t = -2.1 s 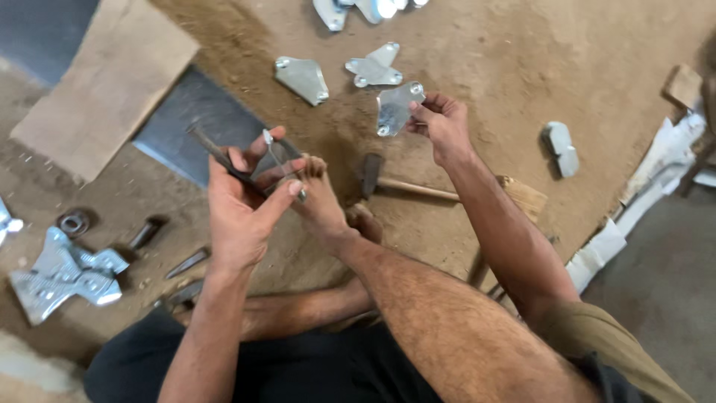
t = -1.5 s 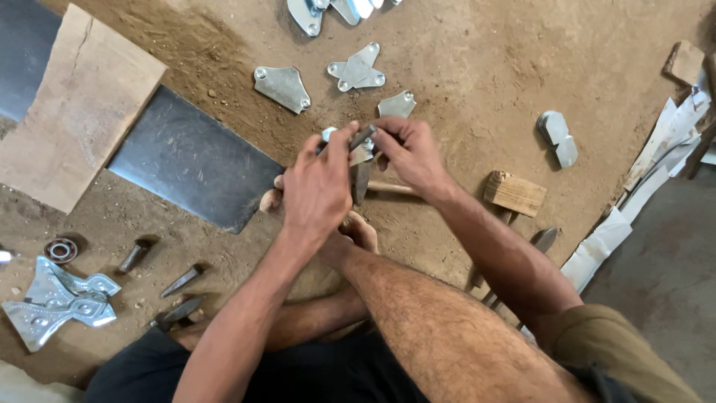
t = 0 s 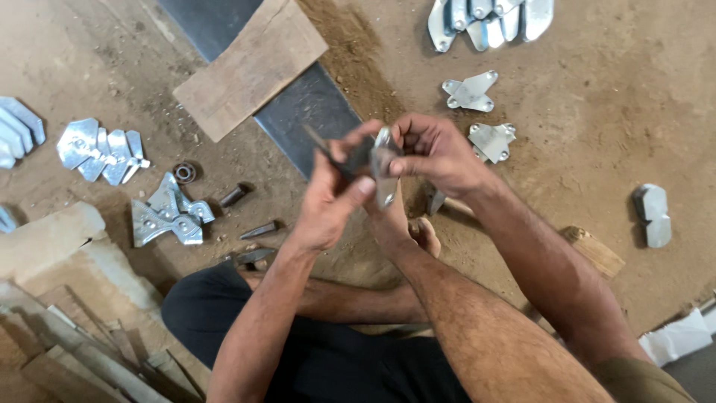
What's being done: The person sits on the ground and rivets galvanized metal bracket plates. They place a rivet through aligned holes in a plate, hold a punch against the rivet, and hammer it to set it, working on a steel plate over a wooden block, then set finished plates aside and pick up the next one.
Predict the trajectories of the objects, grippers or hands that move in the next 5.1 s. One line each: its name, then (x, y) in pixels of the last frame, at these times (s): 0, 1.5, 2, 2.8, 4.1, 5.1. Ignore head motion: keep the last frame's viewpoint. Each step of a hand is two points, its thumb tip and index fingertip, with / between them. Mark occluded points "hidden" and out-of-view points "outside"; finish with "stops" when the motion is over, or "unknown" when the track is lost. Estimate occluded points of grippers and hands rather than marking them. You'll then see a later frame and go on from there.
steel punch: (326, 149) (320, 173) (331, 171) (338, 160) (307, 162) (210, 145)
galvanized bracket plate: (384, 166) (376, 177) (375, 182) (363, 182) (495, 142) (495, 142)
galvanized bracket plate: (472, 90) (472, 90) (472, 90) (472, 90) (472, 90) (318, 107)
left hand: (370, 183)/(353, 154) (374, 205)/(336, 177) (376, 201)/(344, 174) (384, 203)/(353, 172) (362, 168)/(326, 162) (249, 134)/(233, 134)
right hand: (392, 170)/(393, 148) (373, 190)/(358, 144) (384, 186)/(375, 147) (507, 140)/(521, 116) (521, 150)/(533, 140) (332, 134)/(331, 122)

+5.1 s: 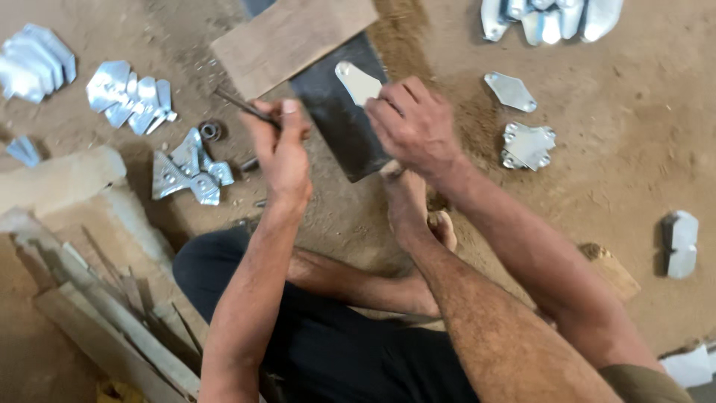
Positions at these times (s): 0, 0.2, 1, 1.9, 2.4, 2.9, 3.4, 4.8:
steel punch: (248, 107) (300, 100) (358, 98) (375, 112) (331, 82) (408, 102) (365, 61) (379, 121)
wooden-handled hammer: (468, 209) (468, 209) (491, 176) (506, 103) (497, 168) (477, 168) (475, 163) (442, 136)
galvanized bracket plate: (361, 85) (351, 89) (351, 89) (351, 89) (351, 89) (364, 107) (338, 114) (338, 114)
left hand: (288, 103)/(272, 100) (314, 119)/(301, 88) (361, 114)/(367, 96) (362, 124)/(374, 105) (341, 99)/(349, 84) (378, 125)/(390, 95) (363, 84)/(364, 82) (369, 130)/(379, 112)
right hand: (372, 115)/(374, 103) (384, 139)/(384, 112) (475, 196)/(487, 197) (490, 176)/(483, 175) (471, 184)/(470, 198) (468, 181)/(481, 184) (466, 178)/(483, 189) (447, 172)/(460, 188)

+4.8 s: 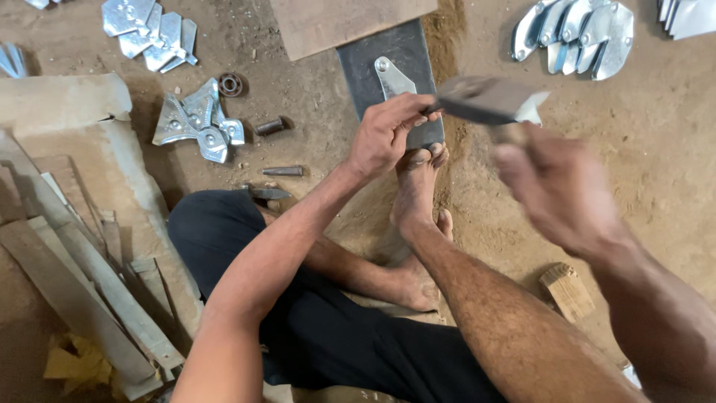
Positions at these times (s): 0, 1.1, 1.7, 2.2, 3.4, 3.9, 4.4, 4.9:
steel punch: (432, 107) (438, 69) (398, 81) (399, 93) (405, 107) (396, 94) (472, 167) (424, 102)
wooden-handled hammer: (503, 125) (490, 181) stops
galvanized bracket plate: (395, 83) (433, 99) (424, 122) (424, 138) (430, 139) (381, 148) (414, 219) (531, 165)
left hand: (419, 114)/(434, 99) (438, 97)/(429, 67) (426, 104)/(410, 107) (430, 121)/(408, 118) (441, 125)/(418, 117) (419, 118)/(406, 119) (479, 220)/(489, 185) (448, 137)/(433, 125)
right hand: (507, 156)/(506, 175) (445, 116)/(448, 101) (431, 142)/(444, 110) (427, 155)/(441, 109) (463, 143)/(466, 127) (544, 184)/(541, 175) (490, 210)/(490, 195) (562, 184)/(557, 189)

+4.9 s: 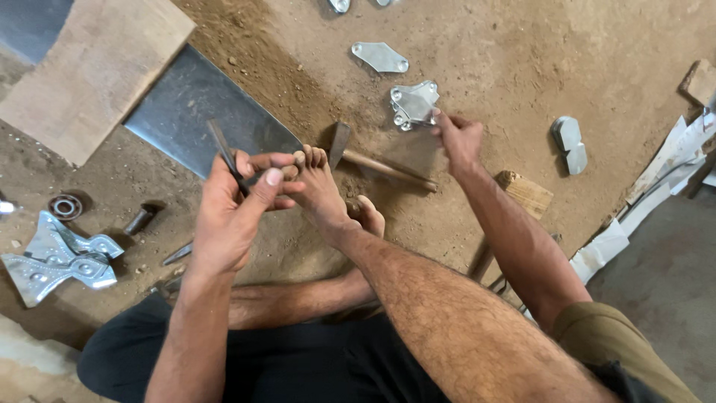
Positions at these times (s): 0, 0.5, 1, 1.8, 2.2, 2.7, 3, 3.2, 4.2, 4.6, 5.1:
steel punch: (228, 159) (163, 155) (129, 156) (124, 141) (191, 125) (238, 134) (244, 132) (231, 131) (257, 102) (253, 133) (208, 133)
wooden-handled hammer: (369, 162) (369, 162) hidden hidden (359, 159) (358, 134) (372, 130) (323, 121) (381, 140) (372, 139) (353, 149)
galvanized bracket plate: (379, 57) (371, 56) (254, 104) (211, 128) (187, 130) (187, 130) (187, 130) (187, 130) (218, 145) (201, 144) (185, 148)
left hand: (270, 174)/(252, 170) (182, 160)/(205, 165) (192, 147)/(157, 155) (159, 126)/(130, 124) (217, 138)/(213, 120) (228, 148)/(226, 125) (233, 149)/(233, 127) (229, 147)/(227, 125) (239, 144)/(239, 114) (244, 164)/(234, 140) (221, 152)/(214, 128)
right hand: (439, 114)/(439, 120) (376, 61)/(377, 36) (244, 105)/(248, 91) (262, 146)/(255, 123) (371, 176)/(376, 160) (366, 186)/(374, 179) (353, 181)/(363, 172) (364, 184)/(380, 175) (389, 164)/(407, 170) (385, 165)/(397, 173) (368, 180)/(376, 188)

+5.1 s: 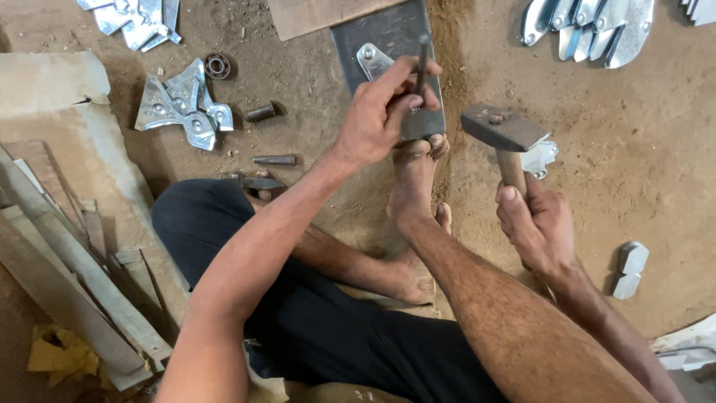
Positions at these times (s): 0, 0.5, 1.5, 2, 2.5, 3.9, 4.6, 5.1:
steel punch: (422, 69) (428, 94) (352, 42) (377, 71) (354, 112) (347, 107) (331, 93) (331, 81)
wooden-handled hammer: (509, 157) (530, 134) (464, 178) (439, 184) stops
galvanized bracket plate: (383, 69) (383, 69) (385, 92) (434, 99) (394, 150) (392, 155) (356, 155) (356, 139)
left hand: (414, 92)/(435, 69) (400, 103)/(427, 79) (364, 80)/(359, 50) (410, 100)/(390, 77) (392, 139)/(366, 134) (385, 144)/(358, 138) (356, 139)/(344, 125) (352, 135)/(335, 113)
right hand: (508, 189)/(500, 201) (529, 183)/(525, 200) (467, 191)/(473, 182) (440, 97)/(444, 86) (383, 191)/(404, 127) (405, 179)/(415, 141) (521, 174)/(513, 171) (353, 183)/(381, 92)

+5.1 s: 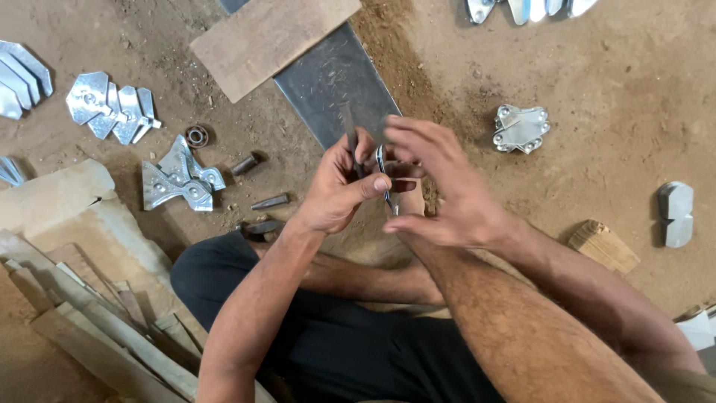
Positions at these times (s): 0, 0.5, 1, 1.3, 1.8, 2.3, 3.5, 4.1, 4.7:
steel punch: (352, 140) (323, 138) (266, 114) (269, 115) (258, 61) (249, 76) (227, 97) (241, 92) (238, 85)
flat wooden board: (274, 39) (274, 39) (274, 39) (274, 39) (274, 39) (306, 67) (296, 115) stops
galvanized bracket plate: (386, 179) (337, 173) (307, 168) (328, 155) (352, 119) (289, 74) (277, 126) (292, 128) (292, 135)
left hand: (383, 181)/(362, 164) (356, 175)/(350, 150) (296, 171)/(296, 149) (314, 150)/(288, 133) (322, 98)/(279, 82) (296, 124)/(253, 85) (273, 115)/(239, 119) (296, 121)/(256, 118) (261, 102)/(252, 75)
right hand: (395, 221)/(399, 139) (346, 218)/(339, 138) (358, 187)/(341, 190) (366, 181)/(365, 191) (387, 133)/(390, 130) (332, 88)/(334, 84) (354, 105)/(362, 96) (348, 117)/(351, 101) (423, 176)/(433, 165)

